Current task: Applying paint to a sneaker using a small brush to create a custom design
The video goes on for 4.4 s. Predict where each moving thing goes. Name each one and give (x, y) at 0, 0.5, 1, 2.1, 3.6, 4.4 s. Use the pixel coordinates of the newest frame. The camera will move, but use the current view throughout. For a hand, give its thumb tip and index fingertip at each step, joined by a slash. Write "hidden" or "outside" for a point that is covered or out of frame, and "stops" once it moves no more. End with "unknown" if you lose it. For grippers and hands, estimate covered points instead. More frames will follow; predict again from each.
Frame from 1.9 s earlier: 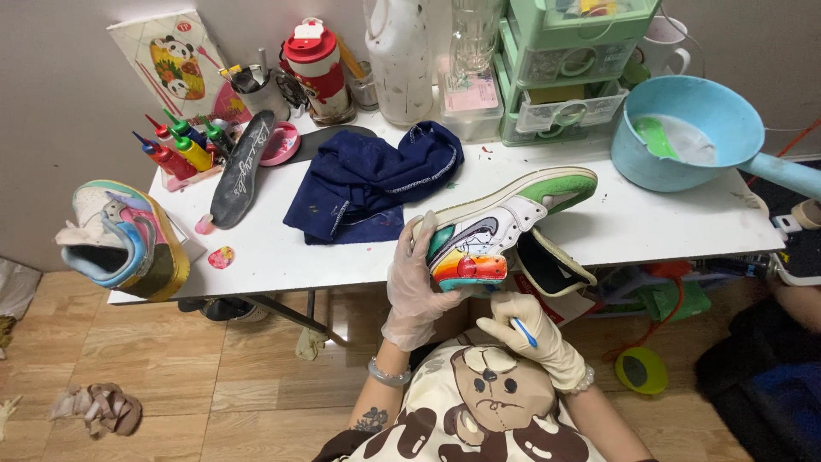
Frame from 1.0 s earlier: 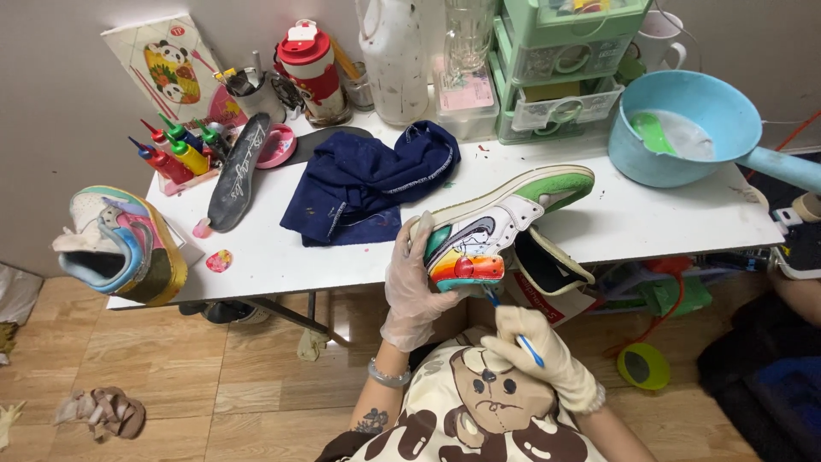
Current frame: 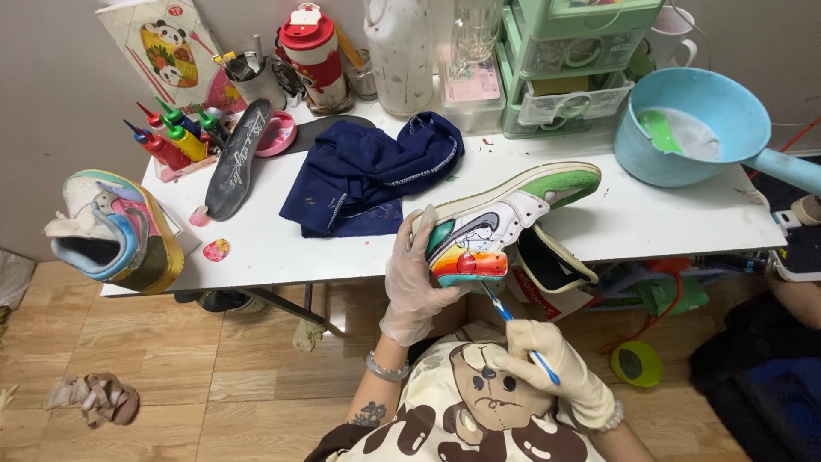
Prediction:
blue and white toothbrush: (518, 332) (512, 318) (513, 315) (516, 332) (506, 327) (509, 332)
right hand: (491, 360)/(530, 367) (482, 334)/(515, 346) (483, 328)/(516, 338) (490, 358)/(522, 368) (474, 348)/(505, 360) (482, 362)/(520, 366)

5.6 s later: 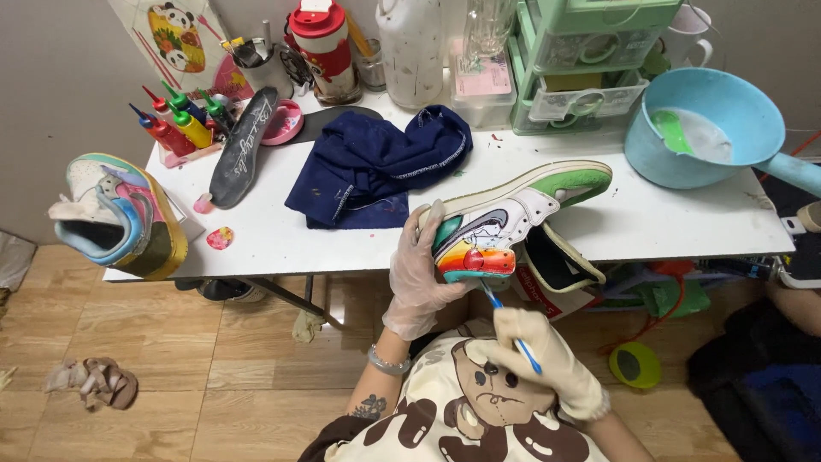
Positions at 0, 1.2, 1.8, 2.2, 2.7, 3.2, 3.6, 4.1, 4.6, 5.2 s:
blue and white toothbrush: (509, 326) (512, 297) (516, 308) (510, 302) (514, 310) (514, 312) (513, 291) (518, 292) (521, 302) (519, 305)
green-toed sneaker with rainbow collar: (512, 219) (512, 199) (511, 199) (512, 206) stops
left hand: (477, 284)/(437, 207) (470, 252)/(439, 182) (470, 252)/(436, 180) (478, 264)/(439, 192) (479, 270)/(440, 196) (481, 270)/(441, 194) (479, 270)/(441, 194) stops
right hand: (475, 347)/(512, 355) (486, 318)/(514, 333) (487, 333)/(518, 350) (473, 309)/(504, 329) (479, 318)/(508, 337) (477, 320)/(508, 339) (482, 298)/(509, 316) (488, 299)/(513, 318) (491, 312)/(521, 329) (491, 317)/(521, 330)

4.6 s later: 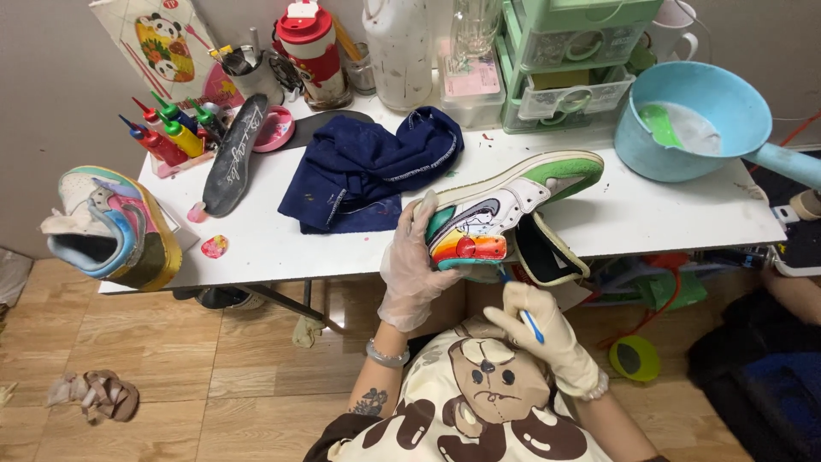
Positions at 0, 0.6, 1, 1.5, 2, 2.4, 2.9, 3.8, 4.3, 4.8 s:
blue and white toothbrush: (516, 299) (514, 303) (519, 316) (508, 294) (511, 302) (519, 321) (517, 314) (523, 320) (520, 322) (509, 305)
right hand: (487, 310)/(517, 326) (487, 315)/(517, 327) (490, 337)/(521, 350) (478, 309)/(505, 320) (483, 315)/(512, 328) (491, 341)/(521, 353) (488, 332)/(519, 346) (497, 341)/(529, 353) (493, 343)/(524, 355) (479, 318)/(508, 330)

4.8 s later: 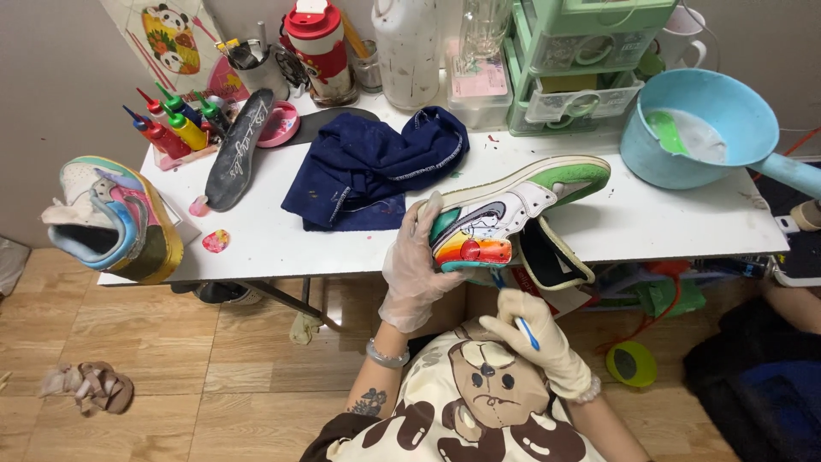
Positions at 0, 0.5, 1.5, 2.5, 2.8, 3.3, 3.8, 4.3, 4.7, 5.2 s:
blue and white toothbrush: (512, 307) (516, 297) (523, 318) (513, 306) (522, 311) (523, 317) (525, 320) (522, 318) (516, 300) (514, 299)
right hand: (481, 319)/(510, 332) (487, 310)/(515, 323) (497, 336)/(524, 351) (483, 318)/(511, 333) (490, 326)/(521, 341) (496, 334)/(526, 349) (498, 336)/(529, 350) (494, 335)/(527, 349) (488, 310)/(517, 322) (486, 313)/(514, 326)

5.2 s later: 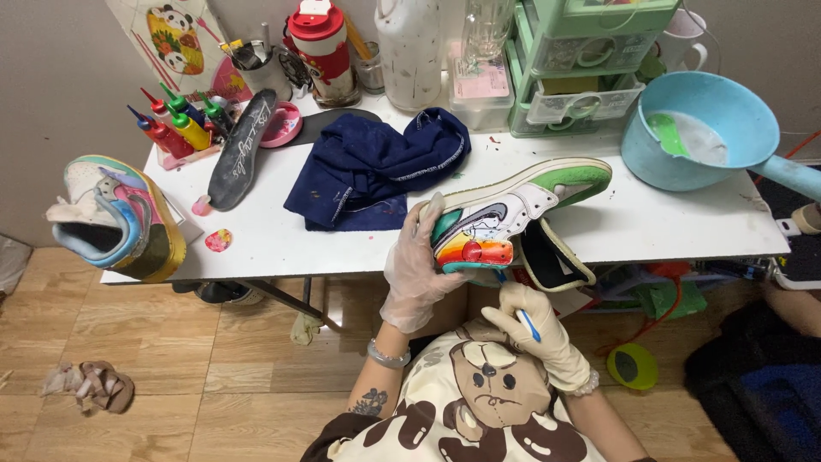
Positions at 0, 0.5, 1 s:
blue and white toothbrush: (513, 300) (530, 333) (486, 317)
left hand: (477, 273)/(440, 200) (477, 275)/(437, 202) (431, 311)/(451, 287)
right hand: (485, 314)/(514, 327) (507, 363)/(530, 377) (469, 375)/(475, 368)

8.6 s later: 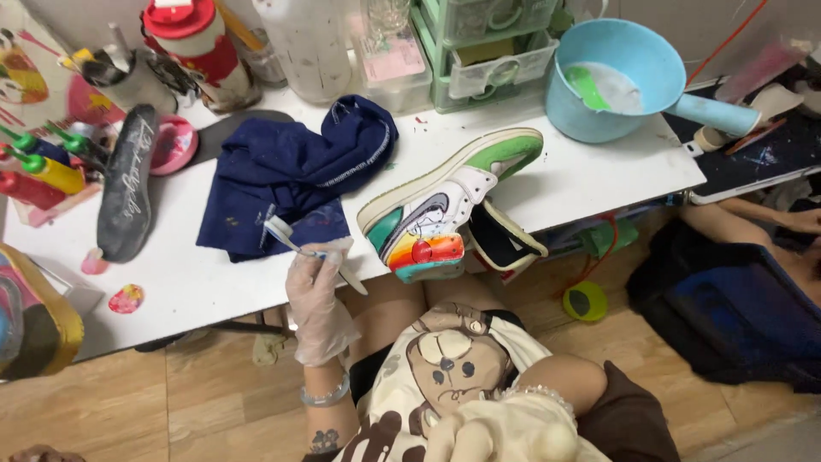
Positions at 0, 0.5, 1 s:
left hand: (342, 244)/(344, 254) (340, 243)/(343, 246) (325, 247)/(336, 247)

